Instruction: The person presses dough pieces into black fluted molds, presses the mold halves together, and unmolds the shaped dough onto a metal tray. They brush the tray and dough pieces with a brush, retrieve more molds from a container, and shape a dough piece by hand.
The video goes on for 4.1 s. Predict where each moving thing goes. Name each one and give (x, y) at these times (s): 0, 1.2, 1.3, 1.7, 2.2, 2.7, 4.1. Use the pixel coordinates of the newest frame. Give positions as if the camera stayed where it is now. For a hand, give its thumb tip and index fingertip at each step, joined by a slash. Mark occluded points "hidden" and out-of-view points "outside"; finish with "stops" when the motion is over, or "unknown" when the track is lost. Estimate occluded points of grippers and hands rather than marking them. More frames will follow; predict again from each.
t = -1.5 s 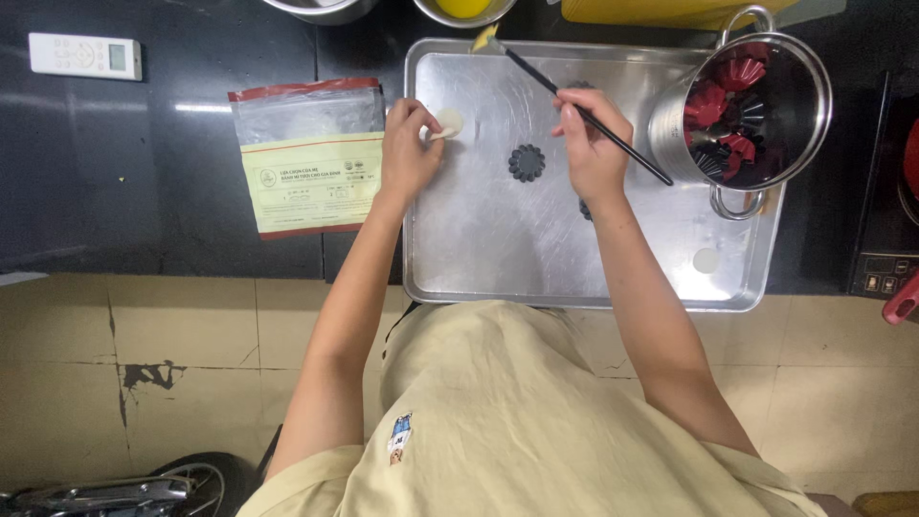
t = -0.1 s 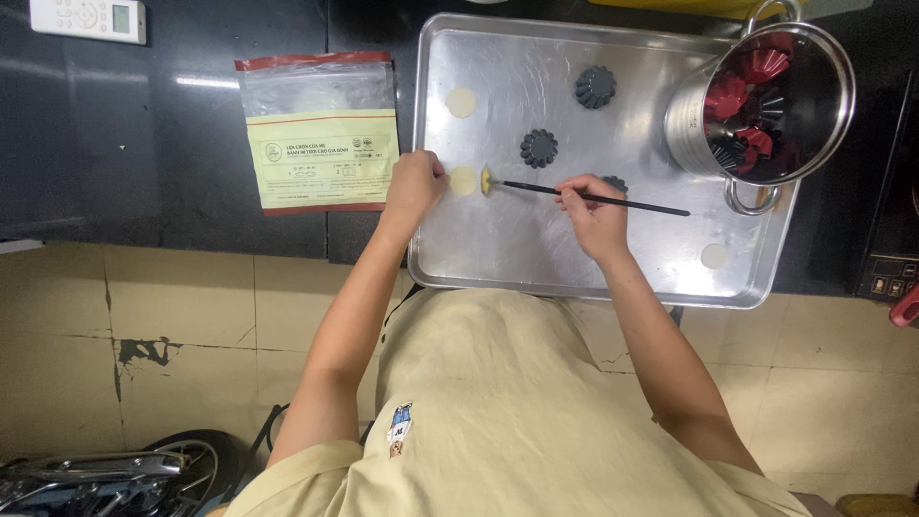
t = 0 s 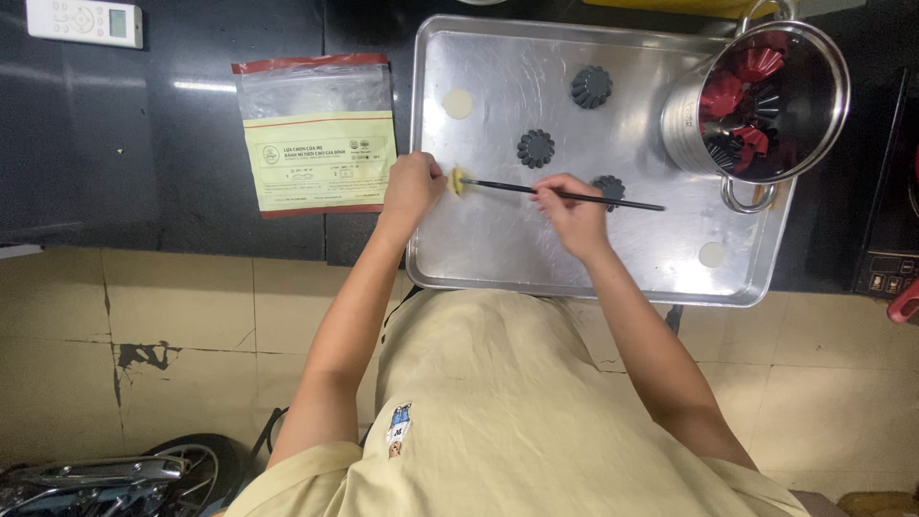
black-handled fan brush: (560, 194) (574, 189) (569, 188) (563, 196) (593, 90) (477, 22) (477, 22)
round pale dough disc: (458, 180) (471, 187) (470, 187) (472, 188) (473, 187) (476, 188) (530, 164)
left hand: (441, 178)/(437, 175) (455, 193)/(447, 191) (457, 191)/(448, 189) (458, 191)/(449, 191) (462, 189)/(455, 187) (466, 189)/(462, 188) (519, 162)/(513, 158)
right hand: (545, 191)/(541, 189) (561, 185)/(554, 185) (552, 186)/(546, 186) (544, 194)/(539, 192) (581, 81)/(576, 68) (536, 61)/outside (541, 166)/(544, 171)

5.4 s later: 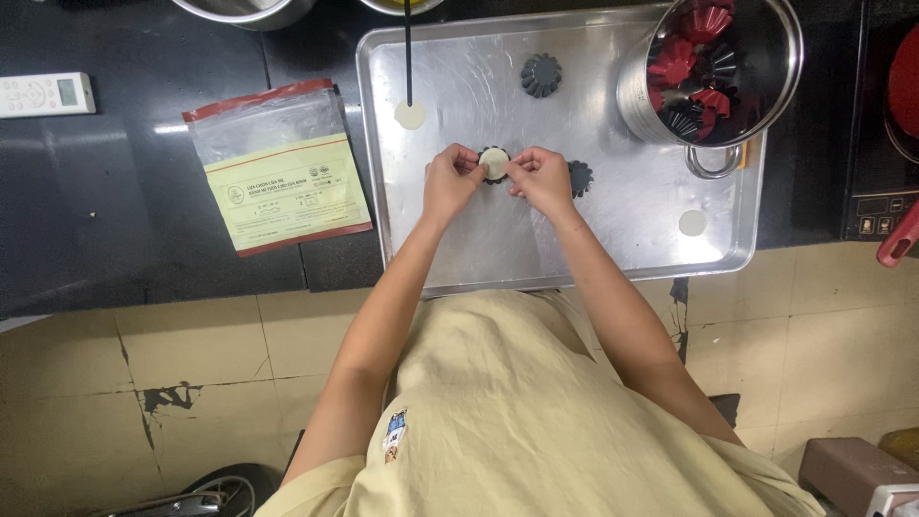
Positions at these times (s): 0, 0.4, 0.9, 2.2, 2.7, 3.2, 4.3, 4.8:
black fluted tart mold: (492, 165) (492, 165) (492, 165) (492, 165) hidden hidden (507, 202) (523, 249)
black fluted tart mold: (576, 178) (576, 178) (576, 178) (542, 170) (490, 166) (491, 165) (508, 194) (523, 241)
left hand: (486, 164)/(476, 158) (489, 165)/(479, 157) (488, 165)/(478, 159) (454, 171)/(456, 170) (442, 175)/(444, 174) (441, 176)/(445, 176) (506, 222)/(500, 201) (520, 271)/(508, 246)
right hand: (506, 164)/(511, 166) (500, 167)/(509, 167) (500, 165)/(508, 165) (536, 193)/(551, 153) (500, 188)/(503, 144) (497, 189)/(502, 145) (517, 220)/(523, 202) (532, 260)/(538, 243)

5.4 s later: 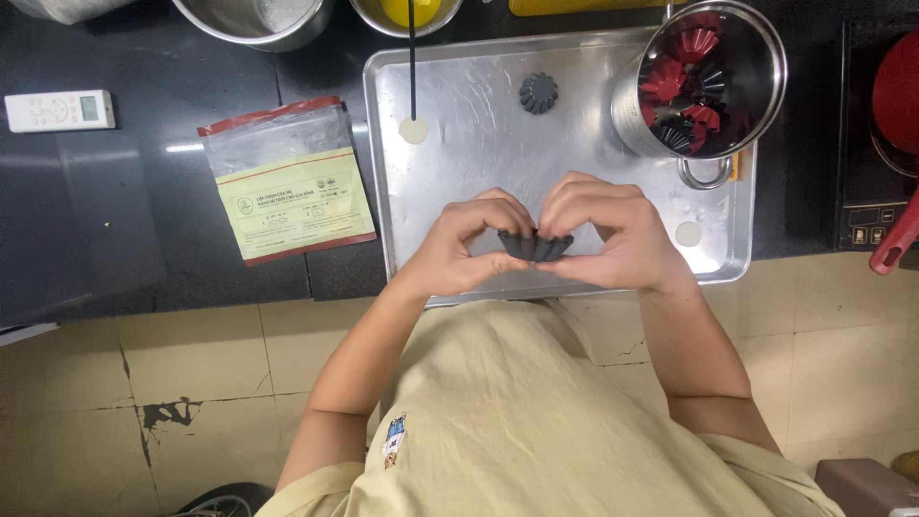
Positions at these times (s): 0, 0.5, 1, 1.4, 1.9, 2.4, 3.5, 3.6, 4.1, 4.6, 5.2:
black fluted tart mold: (534, 250) (526, 247) (523, 205) (512, 232) (512, 238) (493, 229) (529, 213) (527, 197) (566, 166) hidden hidden
black fluted tart mold: (534, 241) (526, 240) (530, 199) (525, 232) (525, 238) (568, 229) (537, 214) (533, 198) (568, 165) stops
left hand: (530, 271)/(518, 242) (530, 269)/(517, 244) (531, 254)/(523, 167) (516, 271)/(526, 192) (516, 268)/(527, 199) (457, 250)/(511, 195) (541, 242)/(544, 188) (542, 225)/(537, 181) (568, 193)/(578, 144) (533, 206)/(531, 175) (565, 211)/(567, 189)
right hand: (539, 267)/(548, 242) (539, 261)/(542, 241) (525, 240)/(527, 220) (535, 265)/(524, 210) (533, 267)/(522, 219) (567, 266)/(580, 193) (548, 254)/(552, 193) (578, 230)/(588, 177) (677, 110)/(679, 99) (668, 117)/(687, 100) (651, 154)/(631, 119)

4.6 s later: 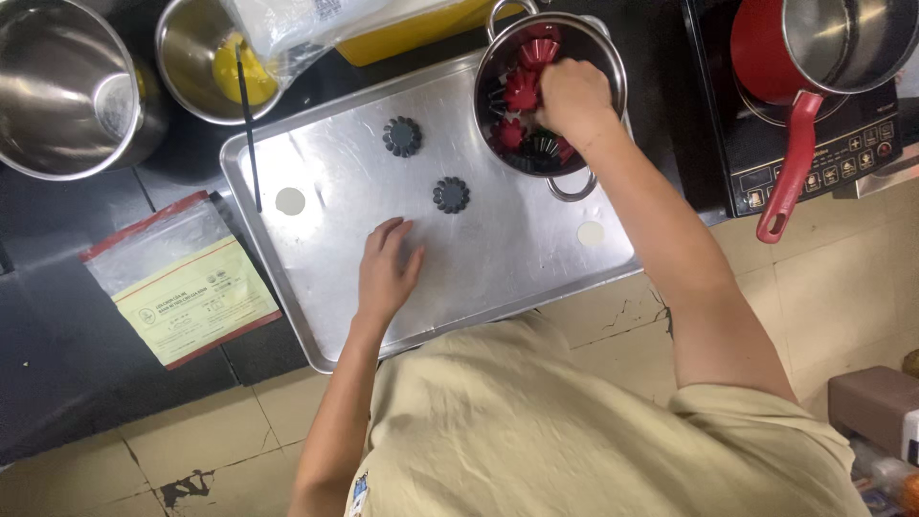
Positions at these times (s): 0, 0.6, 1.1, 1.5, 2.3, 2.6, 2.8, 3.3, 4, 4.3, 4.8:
round pale dough disc: (290, 201) (290, 201) (290, 201) (290, 201) (255, 206) (243, 188) (256, 185) (260, 233) (318, 244) (337, 258) (358, 261)
black fluted tart mold: hidden hidden hidden hidden (551, 145) (545, 143) (537, 143) (531, 141) (397, 225) (372, 219) (371, 219)
left hand: (421, 252)/(409, 223) (448, 253)/(442, 232) (352, 238)/(342, 228) (296, 202)/(271, 192) (247, 203)/(255, 196) (231, 183)/(242, 176) (245, 183)/(255, 173) (247, 234)/(256, 223) (315, 247)/(316, 242) (335, 257)/(339, 251) (351, 262)/(345, 261)
right hand: (541, 125)/(555, 103) (527, 170)/(497, 141) (510, 151)/(510, 127) (527, 148)/(517, 139) (564, 125)/(554, 119) (555, 162)/(568, 116) (548, 158)/(545, 111) (532, 161)/(540, 146) (396, 236)/(387, 211) (370, 208)/(368, 182) (249, 127)/(235, 115)

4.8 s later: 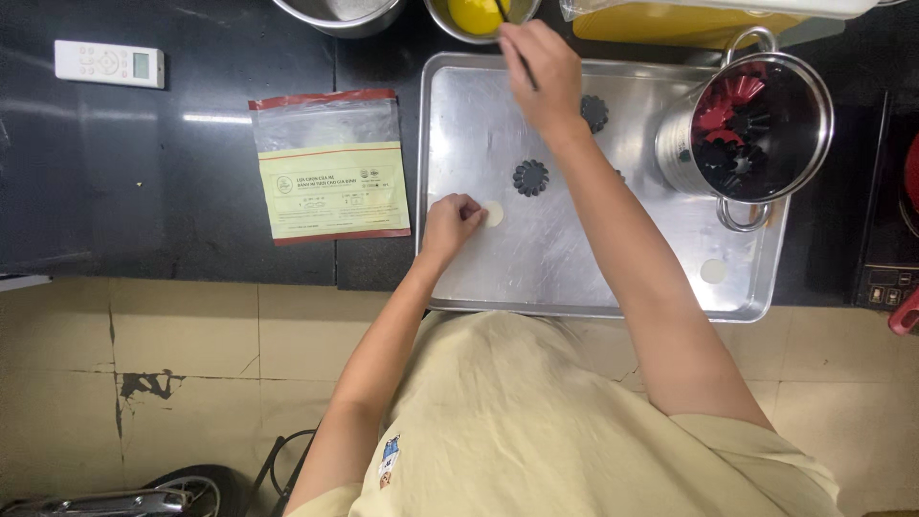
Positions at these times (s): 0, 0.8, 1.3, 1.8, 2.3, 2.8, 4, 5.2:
black-handled fan brush: (518, 50) (599, 81) (592, 206) (593, 215) (592, 215) (576, 216) (652, 184) (569, 204)
round pale dough disc: (490, 214) (487, 209) (484, 208) (487, 207) (487, 207) (485, 208) (488, 194) (482, 199)
left hand: (484, 212)/(476, 209) (478, 206)/(474, 205) (471, 209)/(460, 209) (471, 209)/(460, 212) (470, 210)/(460, 213) (470, 209)/(460, 211) (481, 205)/(486, 189) (466, 200)/(457, 204)
right hand: (506, 43)/(504, 27) (608, 86)/(602, 80) (610, 197)/(607, 200) (603, 210)/(604, 212) (598, 211)/(600, 213) (578, 204)/(582, 214) (674, 190)/(664, 185) (561, 202)/(556, 202)

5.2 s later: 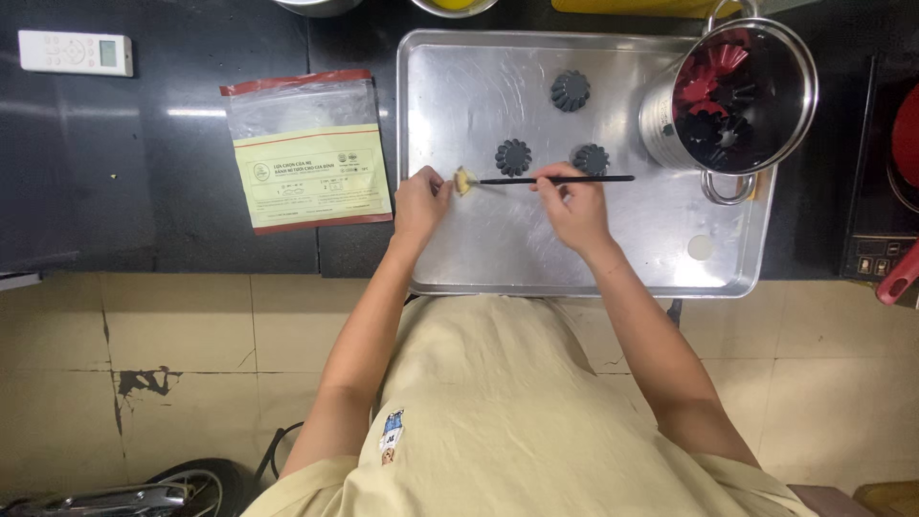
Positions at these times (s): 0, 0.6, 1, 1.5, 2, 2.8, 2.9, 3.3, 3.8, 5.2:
black-handled fan brush: (546, 180) (543, 203) (542, 202) (487, 43) (399, 8) stops
round pale dough disc: (464, 181) (463, 180) (464, 182) (465, 181) (466, 183) (511, 184) stops
left hand: (449, 182)/(439, 187) (448, 183)/(439, 185) (450, 183)/(440, 186) (457, 179)/(451, 174) (457, 178)/(452, 176) (506, 178)/(502, 165) (507, 177)/(500, 165) (503, 177)/(497, 169) (502, 179)/(499, 170) (500, 186)/(493, 193)
right hand: (542, 180)/(538, 181) (543, 211)/(536, 203) (547, 209)/(539, 203) (485, 66)/(483, 42) (481, 80)/(472, 35) (522, 184)/(522, 187) (522, 183)/(523, 187) (522, 181)/(525, 186) (521, 182)/(524, 185) (519, 177)/(521, 178)

